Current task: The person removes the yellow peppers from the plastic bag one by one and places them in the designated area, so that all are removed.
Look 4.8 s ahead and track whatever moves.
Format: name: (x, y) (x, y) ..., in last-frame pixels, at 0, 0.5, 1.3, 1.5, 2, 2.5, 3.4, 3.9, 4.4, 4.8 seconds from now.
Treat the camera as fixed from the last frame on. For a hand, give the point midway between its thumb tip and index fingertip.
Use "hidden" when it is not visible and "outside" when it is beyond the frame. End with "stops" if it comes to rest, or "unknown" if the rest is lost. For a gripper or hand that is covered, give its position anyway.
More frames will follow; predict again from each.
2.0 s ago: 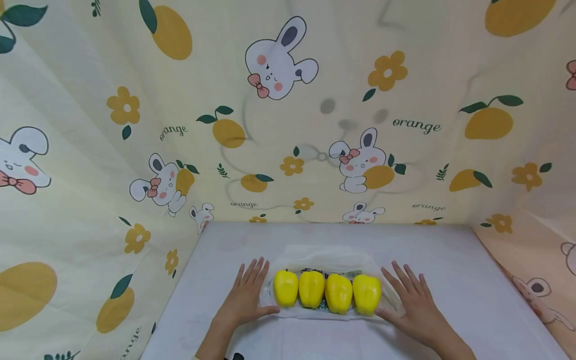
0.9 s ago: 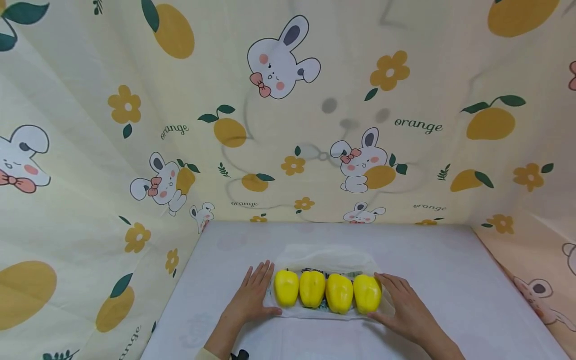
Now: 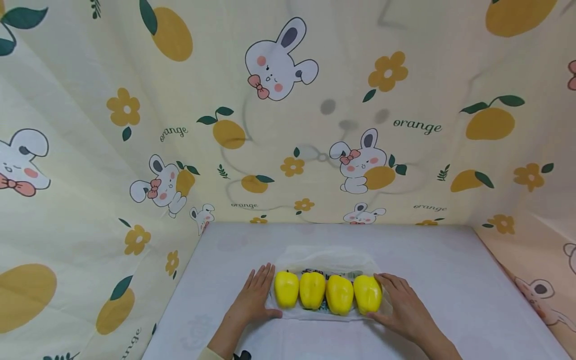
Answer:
yellow bell pepper: (367, 294) (369, 292) (382, 267) (385, 262) (389, 254) (388, 252) stops
right hand: (375, 294) (376, 292) (389, 266) (393, 262) (397, 253) (395, 251) (392, 250) (395, 249) (393, 252) (388, 259)

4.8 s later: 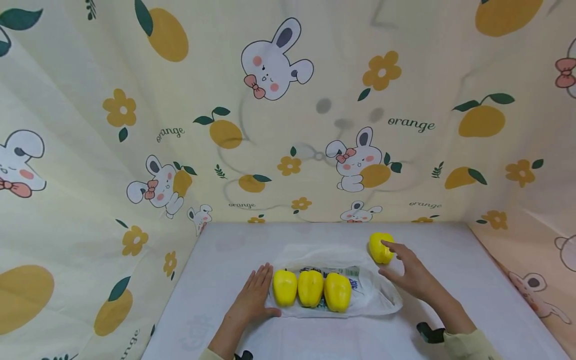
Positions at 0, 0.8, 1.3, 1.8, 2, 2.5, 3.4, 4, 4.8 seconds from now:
yellow bell pepper: (337, 292) (337, 292) (337, 292) (337, 292) (337, 292) (338, 291) (340, 291) (351, 288) (375, 272)
right hand: (385, 256) (368, 275) (358, 284) (351, 288) (349, 289) (344, 291) (347, 292) (357, 286) (382, 271)

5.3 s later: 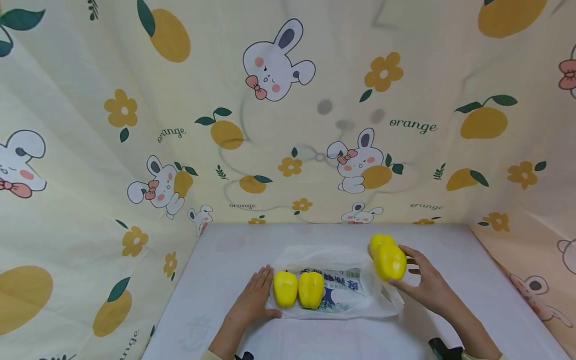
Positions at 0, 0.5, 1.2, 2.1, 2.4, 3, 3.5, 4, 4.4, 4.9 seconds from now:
yellow bell pepper: (390, 262) (401, 254) (412, 250) (409, 251) stops
right hand: (397, 263) (409, 255) (419, 250) (416, 251) (416, 251) (416, 253) (419, 254) (411, 254) (399, 256) (383, 265)

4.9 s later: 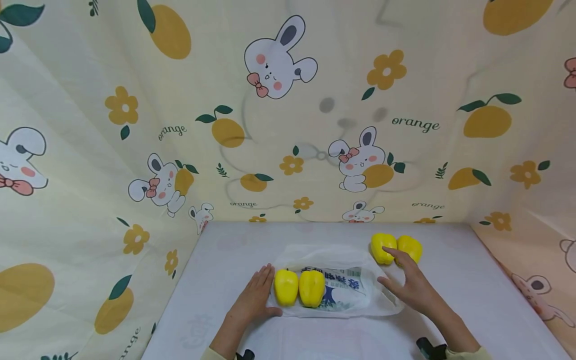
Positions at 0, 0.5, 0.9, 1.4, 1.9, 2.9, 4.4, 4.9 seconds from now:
yellow bell pepper: (311, 288) (311, 288) (311, 288) (311, 288) (311, 288) (312, 287) (328, 284) (343, 279)
right hand: (384, 264) (367, 271) (353, 280) (337, 285) (326, 288) (319, 286) (336, 283) (351, 279)

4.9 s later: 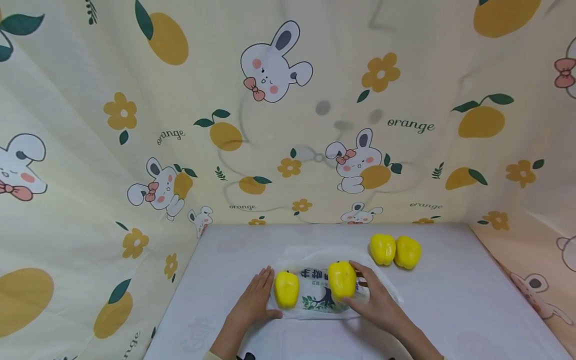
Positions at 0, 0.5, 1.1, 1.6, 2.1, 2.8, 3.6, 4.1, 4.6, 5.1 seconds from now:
yellow bell pepper: (342, 280) (358, 273) (379, 263) (400, 254) (416, 248) (433, 250) stops
right hand: (350, 279) (366, 272) (389, 263) (408, 254) (425, 249) (442, 249) (446, 252) stops

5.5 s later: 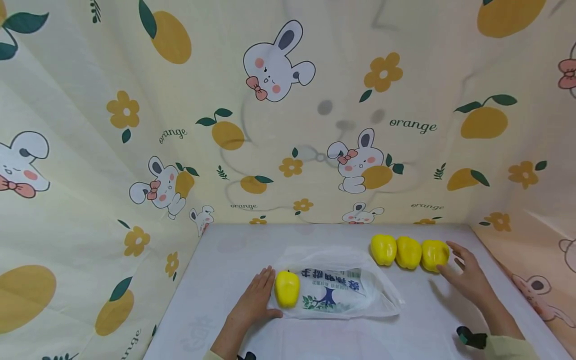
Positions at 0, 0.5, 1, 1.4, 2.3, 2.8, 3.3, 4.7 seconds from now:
right hand: (446, 252) (428, 253) (409, 258) (394, 259) (350, 273) (325, 281) (311, 286) (295, 286)

